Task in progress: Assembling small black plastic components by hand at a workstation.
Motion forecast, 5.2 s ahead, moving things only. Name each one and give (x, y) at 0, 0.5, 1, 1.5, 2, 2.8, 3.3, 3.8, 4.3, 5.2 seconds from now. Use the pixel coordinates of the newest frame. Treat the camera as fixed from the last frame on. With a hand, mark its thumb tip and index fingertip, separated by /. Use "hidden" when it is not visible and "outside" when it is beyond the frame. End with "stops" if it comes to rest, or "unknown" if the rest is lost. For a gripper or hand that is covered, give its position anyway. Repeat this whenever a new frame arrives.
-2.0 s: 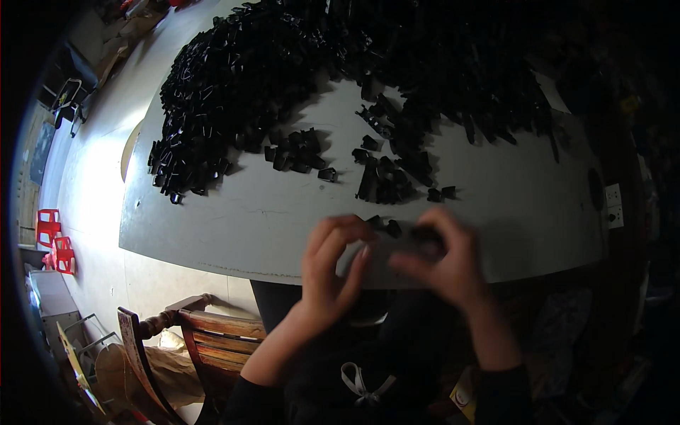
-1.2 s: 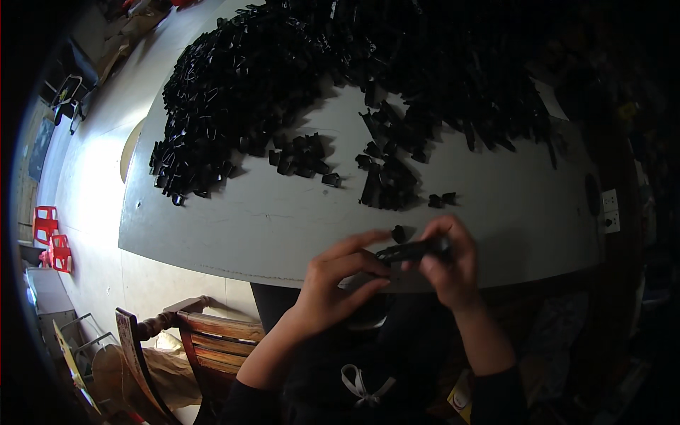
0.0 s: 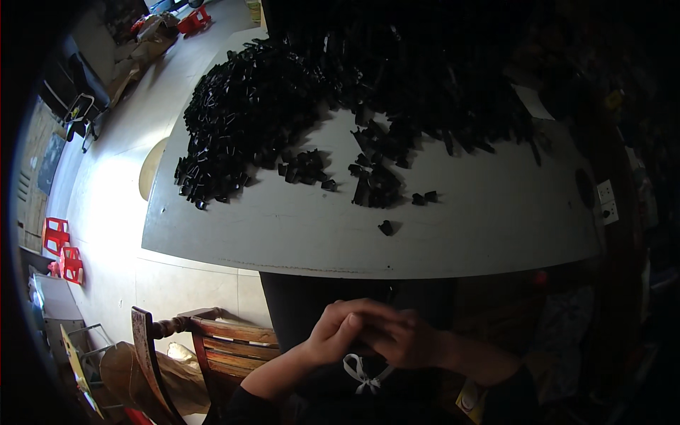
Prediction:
bunch of long black plastic pieces: (399, 252) (403, 222) (406, 198) (403, 286) (377, 242) (350, 197) (378, 277) (387, 294) (397, 222) (402, 154)
left hand: (352, 312)/(393, 312) (393, 238)/(387, 224) (365, 257)/(360, 251) (374, 289)/(371, 280) (362, 295)/(398, 306) (336, 229)/(332, 225) (345, 279)/(344, 270) (353, 297)/(354, 295) (359, 301)/(395, 317) (368, 245)/(369, 238)
right hand: (359, 339)/(354, 328) (403, 180)/(390, 164) (414, 206)/(410, 189) (413, 296)/(409, 268) (385, 325)/(379, 315) (355, 206)/(360, 192) (389, 281)/(380, 252) (405, 301)/(388, 276) (371, 328)/(361, 320) (409, 163)/(413, 146)

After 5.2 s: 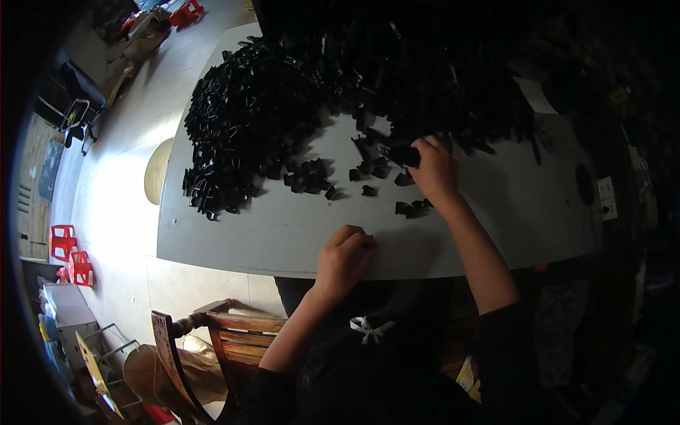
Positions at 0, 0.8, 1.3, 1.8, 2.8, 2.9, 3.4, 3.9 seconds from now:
bunch of long black plastic pieces: (404, 156) (405, 300) hidden hidden (385, 292) (385, 293) (422, 230) (445, 183)
left hand: (371, 248)/(372, 242) (372, 294)/(369, 288) (354, 302)/(389, 314) (379, 256)/(384, 245) (364, 299)/(363, 294) (366, 303)/(364, 298) (371, 319)/(390, 324) (393, 234)/(403, 222)
right hand: (410, 165)/(414, 149) (406, 300)/(404, 276) (376, 334)/(371, 325) (367, 329)/(368, 294) (398, 302)/(398, 280) (397, 306)/(397, 282) (375, 333)/(370, 312) (436, 186)/(445, 179)

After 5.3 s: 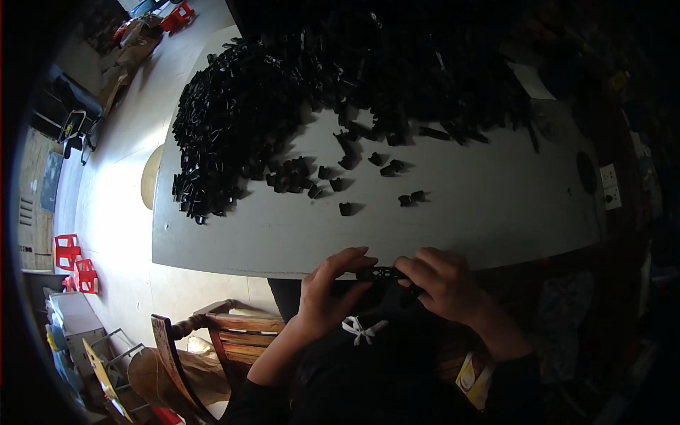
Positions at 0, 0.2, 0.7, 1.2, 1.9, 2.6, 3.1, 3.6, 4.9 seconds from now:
bunch of long black plastic pieces: (385, 274) (385, 288) hidden hidden (359, 264) hidden hidden (397, 236) (405, 309)
left hand: (366, 284)/(359, 248) (365, 294)/(363, 260) (353, 261)/(368, 251) (347, 230)/(345, 218) (349, 277)/(331, 250) (351, 273)/(385, 275) (344, 193)/(338, 188) (363, 262)/(364, 252) (364, 314)/(360, 304)
right hand: (404, 280)/(400, 266) (400, 287)/(396, 277) (369, 281)/(361, 271) (368, 151)/(354, 143) (373, 276)/(372, 250) (367, 301)/(357, 293) (362, 132)/(362, 122) (391, 240)/(393, 226) (402, 309)/(395, 291)

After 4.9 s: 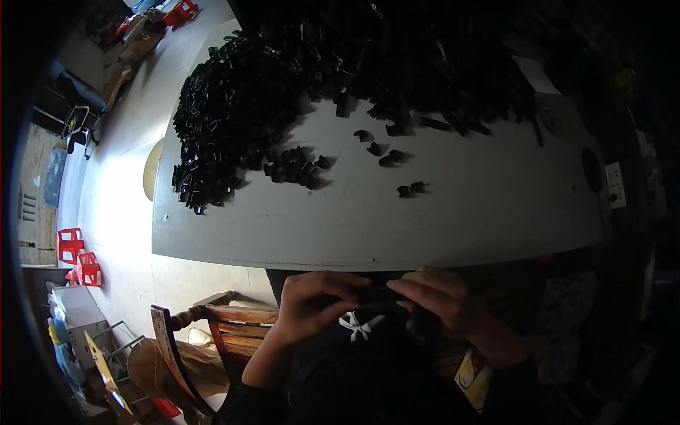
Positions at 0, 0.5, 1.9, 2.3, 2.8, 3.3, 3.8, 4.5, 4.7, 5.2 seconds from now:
bunch of long black plastic pieces: (402, 302) hidden (423, 163) (452, 145) (430, 240) (400, 274) (399, 294) (399, 309) (401, 317) (394, 321)
left hand: (358, 305)/(355, 295) (366, 285)/(398, 289) (309, 224)/(319, 207) (286, 238)/(288, 230) (318, 231)/(315, 226) (340, 274)/(339, 268) (359, 308)/(357, 293) (356, 307)/(353, 292) (355, 316)/(351, 297) (359, 326)/(349, 294)
right hand: (398, 302)/(391, 283) (384, 314)/(375, 301) (418, 166)/(421, 149) (447, 159)/(459, 146) (412, 241)/(416, 228) (385, 279)/(385, 261) (378, 306)/(369, 285) (380, 308)/(379, 282) (393, 316)/(390, 293) (387, 327)/(381, 302)

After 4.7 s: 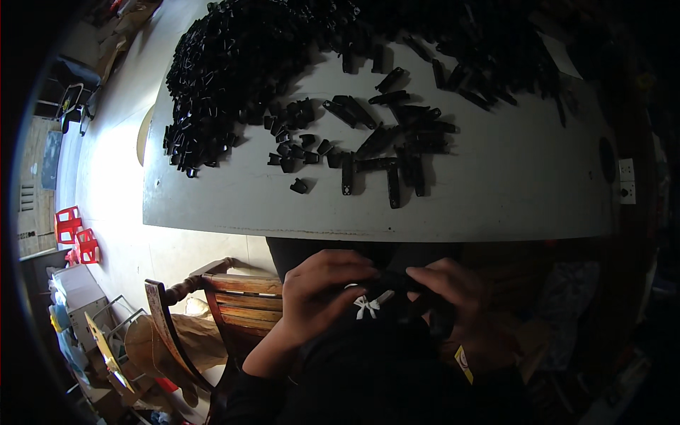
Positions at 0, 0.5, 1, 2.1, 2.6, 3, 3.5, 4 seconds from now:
bunch of long black plastic pieces: (420, 297) (412, 302) (376, 302) hidden hidden hidden hidden hidden
long black plastic piece: (394, 186) (394, 186) (394, 186) (367, 263) (372, 277) (371, 286) hidden hidden
left hand: (367, 294)/(365, 272) (372, 306)/(363, 270) (339, 259)/(354, 245) (348, 275)/(346, 268) (357, 290)/(351, 283) (358, 301)/(356, 295) (349, 302)/(387, 302) (330, 170)/(327, 162)
right hand: (410, 295)/(410, 270) (403, 308)/(399, 279) (366, 315)/(358, 282) (381, 278)/(377, 251) (387, 287)/(385, 263) (384, 303)/(381, 276) (354, 315)/(341, 302) (359, 179)/(354, 174)

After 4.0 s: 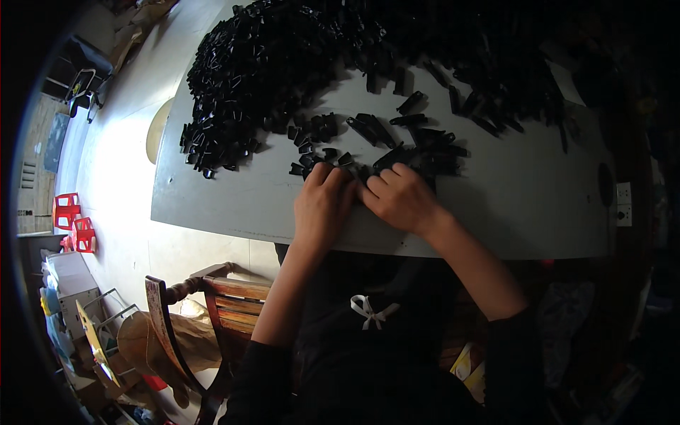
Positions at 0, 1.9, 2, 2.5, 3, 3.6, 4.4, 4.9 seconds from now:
long black plastic piece: hidden (426, 184) (426, 184) (426, 184) (426, 184) (426, 184) (425, 192) (402, 247)
long black plastic piece: hidden (452, 171) (452, 171) (452, 171) (452, 171) (452, 171) (455, 170) (475, 182)
left hand: (347, 184)/(346, 176) (311, 179)/(305, 174) (316, 185)/(311, 181) (365, 279)/(363, 270) (371, 300)/(397, 304) (343, 208)/(344, 198) (339, 180)/(331, 173) (365, 250)/(367, 243)
right hand: (375, 195)/(370, 190) (428, 223)/(425, 209) (445, 205)/(440, 196) (400, 281)/(400, 257) (372, 317)/(368, 298) (412, 239)/(406, 223) (436, 190)/(430, 181) (424, 265)/(416, 237)

